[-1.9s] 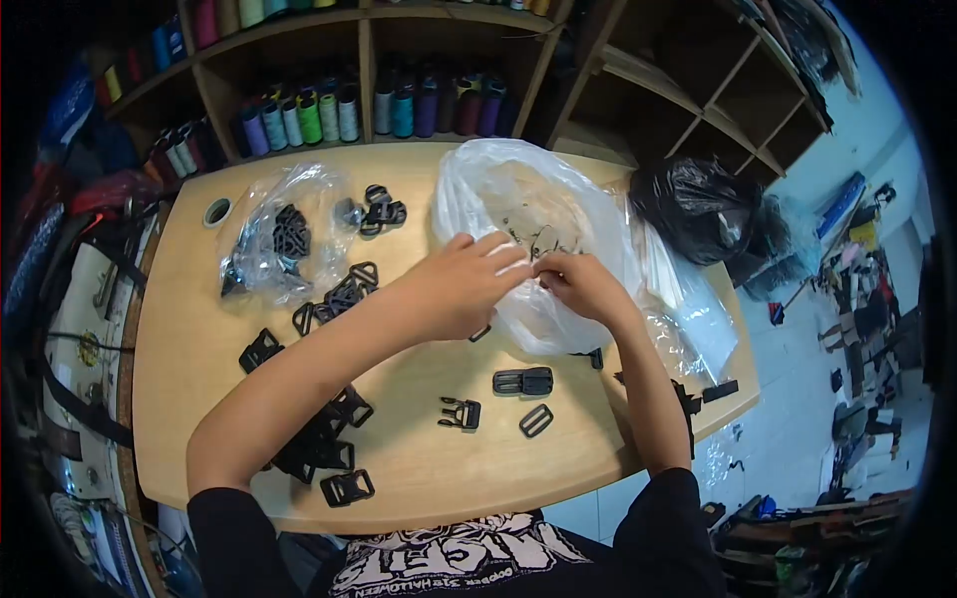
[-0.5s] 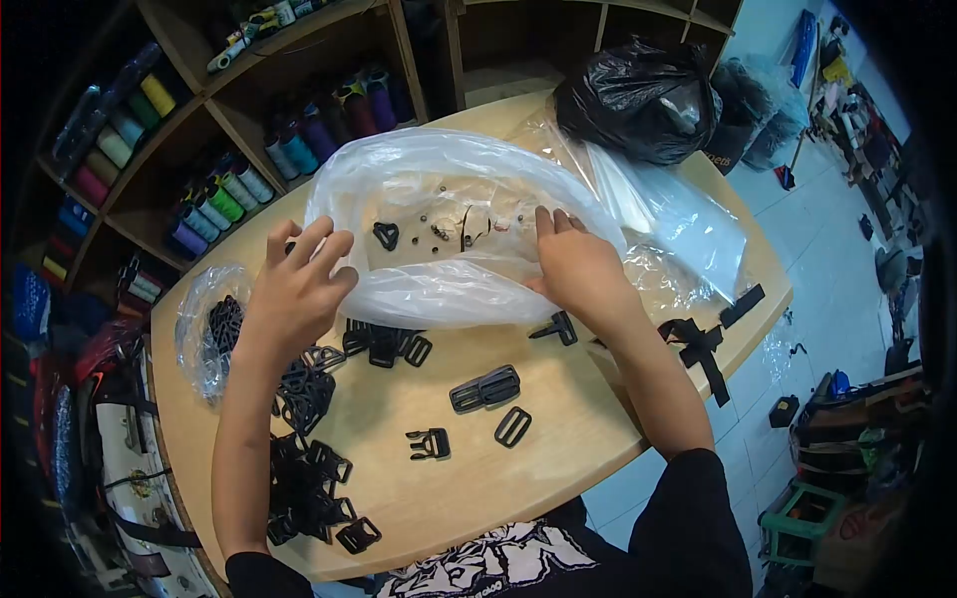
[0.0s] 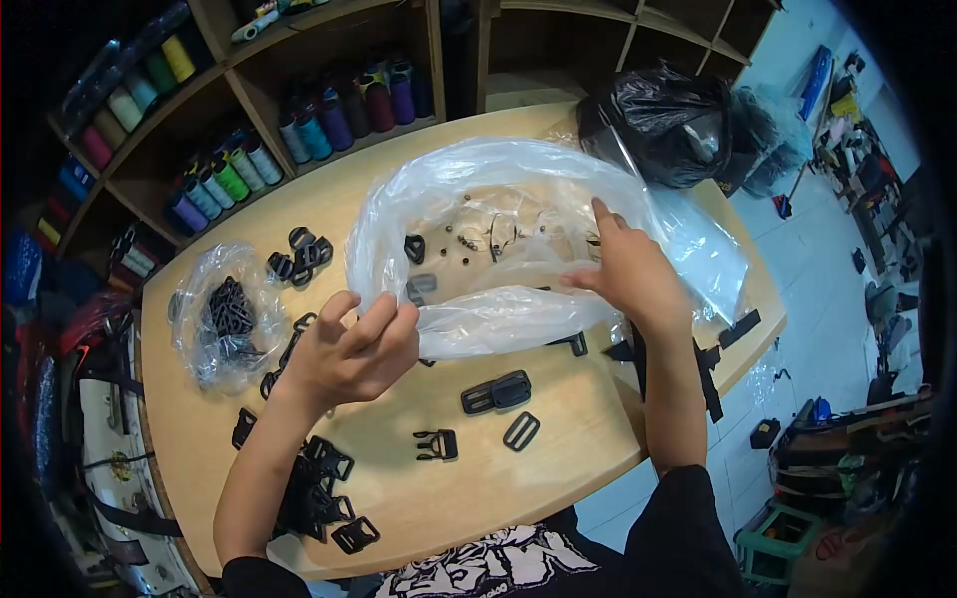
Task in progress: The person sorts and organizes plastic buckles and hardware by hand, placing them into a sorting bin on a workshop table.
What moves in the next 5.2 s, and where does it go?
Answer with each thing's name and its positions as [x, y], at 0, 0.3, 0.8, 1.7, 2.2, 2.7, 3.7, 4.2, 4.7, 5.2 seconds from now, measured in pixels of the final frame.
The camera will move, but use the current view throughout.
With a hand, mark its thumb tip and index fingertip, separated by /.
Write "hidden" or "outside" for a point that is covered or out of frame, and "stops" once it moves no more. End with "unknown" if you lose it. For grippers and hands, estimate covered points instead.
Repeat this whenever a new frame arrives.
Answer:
white plastic bag: [501, 247] [494, 252] [498, 249] [486, 245] [476, 215] [527, 169] [455, 209] stops
handful of black triangle rings: [414, 248] [414, 248] [403, 243] [430, 203] [474, 194] [573, 98] [274, 363] [278, 376] [282, 389] [304, 380]
left hand: [396, 336]/[394, 338] [396, 351]/[397, 355] [389, 345]/[387, 350] [362, 314]/[362, 314] [369, 218]/[371, 208] [303, 235]/[335, 171] [193, 356]/[158, 324] [188, 355]/[161, 327] stops
right hand: [591, 251]/[607, 210] [523, 242]/[514, 221] [408, 265]/[405, 243] [442, 216]/[444, 207] [487, 198]/[484, 189] [574, 101]/[578, 89] [290, 363]/[284, 342] [318, 414]/[298, 369] [303, 385]/[289, 356] [300, 338]/[299, 348]

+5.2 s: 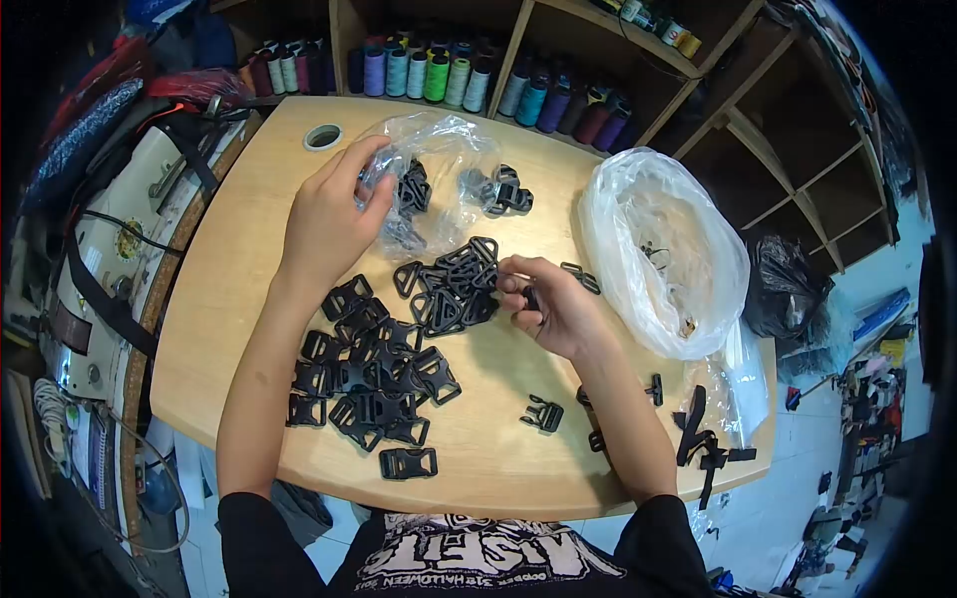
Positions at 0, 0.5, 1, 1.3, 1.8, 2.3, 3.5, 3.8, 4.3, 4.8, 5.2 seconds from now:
handful of black triangle rings: [528, 296] [530, 285] [532, 275] [541, 295] [529, 314] [517, 331] [447, 310] [534, 284] [531, 289] stops
right hand: [516, 259]/[503, 265] [476, 329]/[473, 301] [563, 232]/[531, 244] [556, 234]/[535, 259] [488, 341]/[479, 315] [502, 352]/[492, 328] [449, 323]/[439, 294] [558, 234]/[525, 246] [580, 241]/[520, 234] [578, 242]/[516, 239] [576, 242]/[511, 241]

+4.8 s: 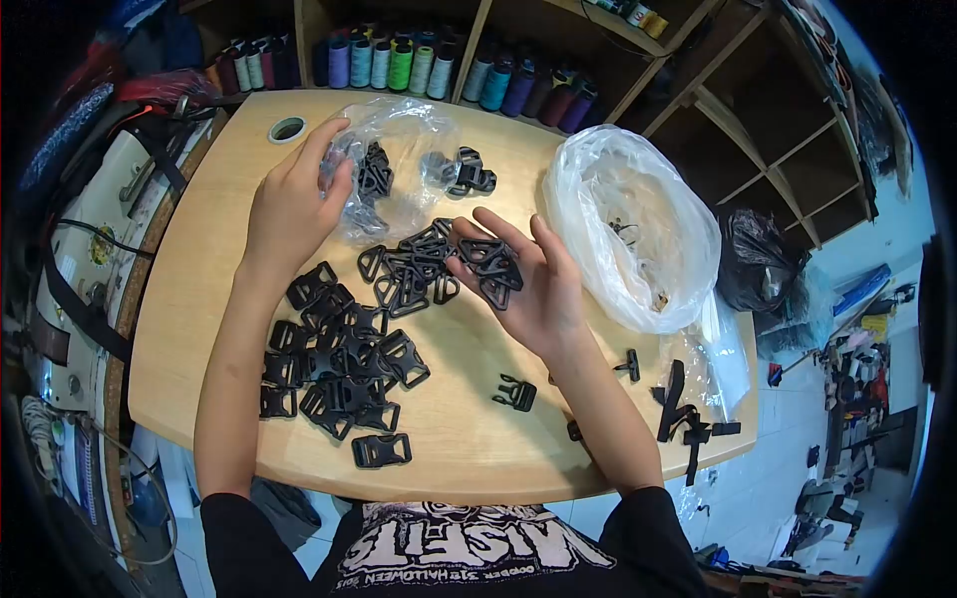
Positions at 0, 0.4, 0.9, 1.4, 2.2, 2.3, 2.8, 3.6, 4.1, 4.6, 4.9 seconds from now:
clear plastic bag of black rings: [390, 166] [389, 165] [382, 165] [378, 166] [378, 162] [369, 160] [360, 155] [286, 127] [294, 121] stops
handful of black triangle rings: [490, 269] [489, 269] [443, 301] [422, 283] [437, 204] [409, 181] [358, 156] hidden hidden hidden hidden
handful of black triangle rings: hidden hidden hidden hidden hidden hidden hidden hidden [451, 244] [495, 199] [480, 218]
left hand: [343, 166]/[345, 123] [343, 164]/[344, 121] [341, 166]/[341, 122] [343, 167]/[341, 123] [349, 165]/[349, 122] [346, 164]/[347, 120] [313, 146]/[311, 108] [205, 69]/[213, 62] [133, 67]/[152, 65] [413, 257]/[419, 227] [403, 251]/[423, 226]
right hand: [539, 214]/[476, 215] [537, 213]/[471, 217] [431, 276]/[414, 258] [421, 298]/[416, 274] [440, 159]/[420, 178] [411, 143]/[395, 156] [367, 134]/[357, 133] [332, 77]/[326, 41] [453, 262]/[442, 229] [486, 193]/[474, 182] [490, 192]/[469, 192]

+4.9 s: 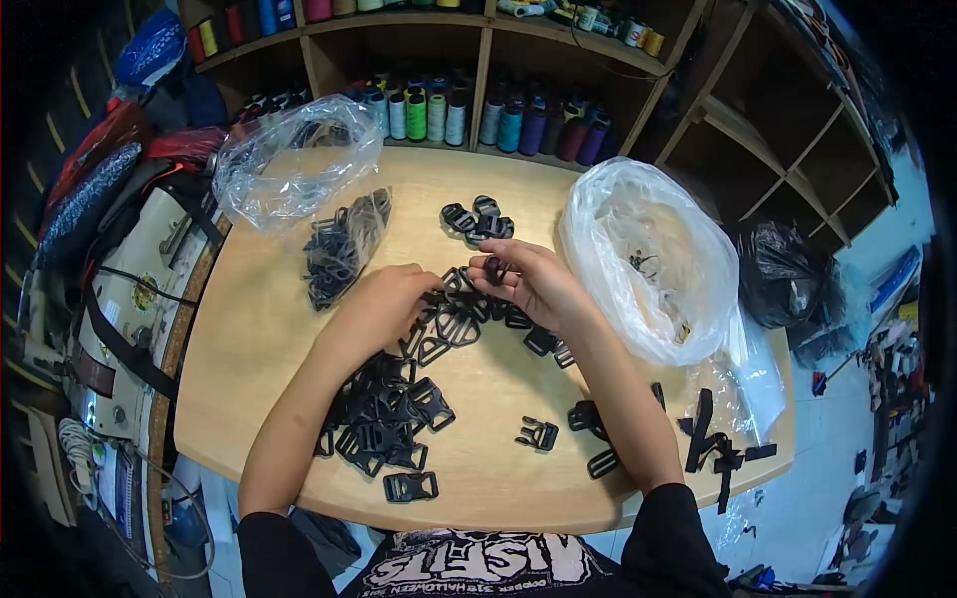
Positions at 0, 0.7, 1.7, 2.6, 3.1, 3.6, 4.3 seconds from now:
handful of black triangle rings: [495, 269] [524, 263] [514, 284] [525, 310] [515, 315] [531, 304] [485, 314]
black triangle ring: hidden hidden [445, 284] [446, 256] [504, 302] hidden hidden
left hand: [424, 306]/[442, 281] [467, 318]/[463, 286] [432, 287]/[428, 266] [446, 273]/[435, 256] [500, 314]/[498, 284] [405, 318]/[397, 298] [461, 306]/[461, 294]
right hand: [502, 244]/[483, 245] [545, 232]/[510, 238] [516, 252]/[497, 257] [530, 288]/[501, 284] [542, 263]/[491, 273] [552, 261]/[518, 271] [492, 266]/[465, 281]

